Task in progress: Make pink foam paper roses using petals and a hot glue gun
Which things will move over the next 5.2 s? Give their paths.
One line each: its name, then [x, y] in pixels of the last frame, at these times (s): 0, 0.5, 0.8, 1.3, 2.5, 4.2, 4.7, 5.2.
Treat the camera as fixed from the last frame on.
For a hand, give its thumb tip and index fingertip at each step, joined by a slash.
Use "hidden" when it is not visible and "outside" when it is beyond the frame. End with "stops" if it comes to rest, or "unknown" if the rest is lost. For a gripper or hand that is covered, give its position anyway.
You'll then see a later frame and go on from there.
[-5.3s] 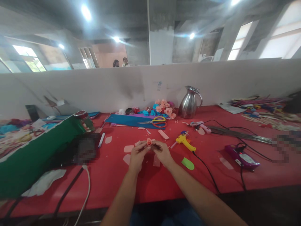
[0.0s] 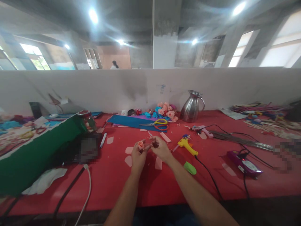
pink foam rose bud: [141, 145] [136, 145] [138, 145] [135, 146] [140, 146] [140, 149] [130, 148] [130, 147]
pink foam petal: [148, 145] [147, 145] [151, 146] [147, 146] [155, 150] [155, 145] [143, 147] [143, 147]
left hand: [149, 146]/[146, 142] [149, 146]/[147, 145] [151, 147]/[149, 147] [145, 145]/[144, 145] [155, 149]/[156, 146] [152, 147]/[149, 142] [144, 144]/[143, 145] [143, 144]/[141, 145]
right hand: [150, 147]/[150, 141] [152, 145]/[152, 143] [152, 145]/[152, 144] [156, 144]/[155, 141] [156, 145]/[156, 145] [159, 145]/[160, 146] [153, 155]/[152, 154] [155, 151]/[154, 152]

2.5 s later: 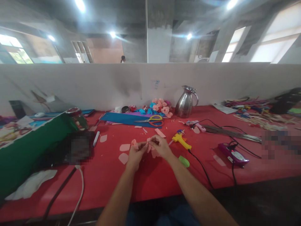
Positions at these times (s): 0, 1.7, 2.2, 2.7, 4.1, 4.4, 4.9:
pink foam rose bud: [134, 143] [134, 146] [123, 146] [123, 145] [133, 147] [136, 147] [138, 148]
yellow hot glue gun: [181, 140] [181, 140] [181, 140] [181, 140] [179, 137] [173, 143] [156, 154]
pink foam petal: [149, 146] [150, 142] [137, 144] [137, 144] [143, 152] stops
left hand: [149, 145]/[150, 142] [147, 144]/[143, 139] [138, 141]/[137, 142] [136, 141]/[135, 142] [142, 150]/[142, 151] [142, 151]/[142, 151] [141, 153]/[143, 153]
right hand: [150, 141]/[150, 142] [153, 142]/[154, 142] [147, 151]/[146, 150] [149, 148]/[148, 148] [183, 143]/[181, 137] [169, 147]/[169, 149] [154, 160]/[156, 162]

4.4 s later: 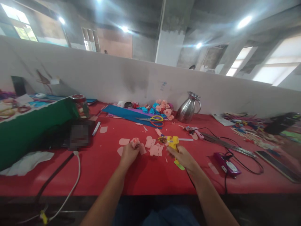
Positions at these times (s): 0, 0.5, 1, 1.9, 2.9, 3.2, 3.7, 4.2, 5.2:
pink foam rose bud: [135, 143] [137, 144] [138, 144] [138, 143] [133, 144] [140, 141] [138, 132] [138, 131] [146, 135]
yellow hot glue gun: [174, 144] [157, 152] [156, 152] [157, 151] [174, 136] [175, 141] stops
pink foam petal: [142, 149] [142, 149] [142, 149] [142, 149] [143, 146] [150, 140] [154, 131] [152, 132] [150, 133]
left hand: [141, 148]/[141, 147] [140, 149]/[142, 149] [140, 150]/[142, 150] [140, 150]/[144, 151] [141, 145]/[140, 143] [147, 144]/[145, 141] [141, 138]/[142, 139] [143, 138]/[145, 142] [150, 143]/[148, 148]
right hand: [169, 147]/[168, 150] [154, 157]/[154, 160] [153, 158]/[152, 157] [154, 158]/[153, 155] [175, 140]/[176, 137] [154, 144]/[152, 139] [158, 129]/[154, 130] [155, 131]/[152, 135] [152, 133]/[149, 136]

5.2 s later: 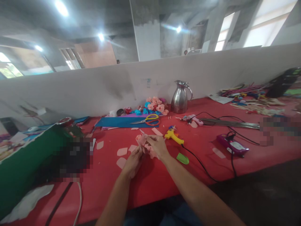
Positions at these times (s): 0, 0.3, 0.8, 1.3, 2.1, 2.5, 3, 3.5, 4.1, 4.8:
left hand: [145, 148]/[145, 154] [144, 148]/[144, 154] [145, 149]/[144, 154] [144, 148]/[144, 153] [143, 147]/[144, 152] [143, 147]/[144, 149] [141, 147]/[144, 150] [139, 147]/[141, 146] [136, 149]/[135, 142] [135, 147]/[135, 145]
right hand: [145, 137]/[144, 140] [145, 136]/[143, 141] [145, 136]/[142, 141] [145, 137]/[141, 142] [145, 137]/[143, 142] [145, 140]/[142, 140] [140, 145]/[140, 146] [137, 149]/[137, 145] [140, 146]/[139, 147] [140, 147]/[138, 149]

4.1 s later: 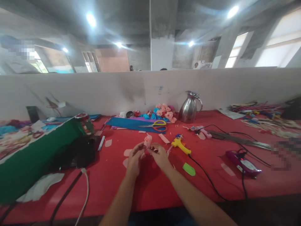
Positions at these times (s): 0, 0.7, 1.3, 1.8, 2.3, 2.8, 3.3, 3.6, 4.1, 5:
pink foam rose bud: [148, 141] [146, 142] [145, 143] [146, 143] [145, 145] [148, 145] [150, 146] [151, 148] [151, 148] [148, 143]
left hand: [144, 151]/[144, 144] [144, 148]/[144, 147] [142, 148]/[142, 145] [146, 149]/[147, 147] [147, 150]/[148, 148] [148, 150]/[150, 148] [148, 151]/[149, 153] [150, 152]/[151, 152] [149, 151]/[149, 155] [147, 150]/[148, 150]
right hand: [148, 148]/[147, 149] [148, 150]/[146, 151] [148, 150]/[146, 151] [147, 150]/[146, 154] [147, 151]/[146, 152] [153, 145]/[151, 148] [156, 141]/[154, 145] [154, 144]/[152, 147] [157, 143]/[154, 142] [147, 150]/[146, 149]

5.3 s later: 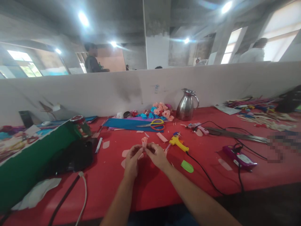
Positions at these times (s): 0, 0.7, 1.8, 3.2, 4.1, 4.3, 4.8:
yellow hot glue gun: [178, 143] [178, 143] [178, 143] [178, 143] [176, 141] [165, 149] [162, 150]
right hand: [145, 149]/[144, 148] [145, 149]/[143, 148] [146, 149]/[146, 149] [150, 145]/[149, 149] [170, 146]/[169, 148] [160, 154]/[161, 161] [157, 154]/[159, 159]

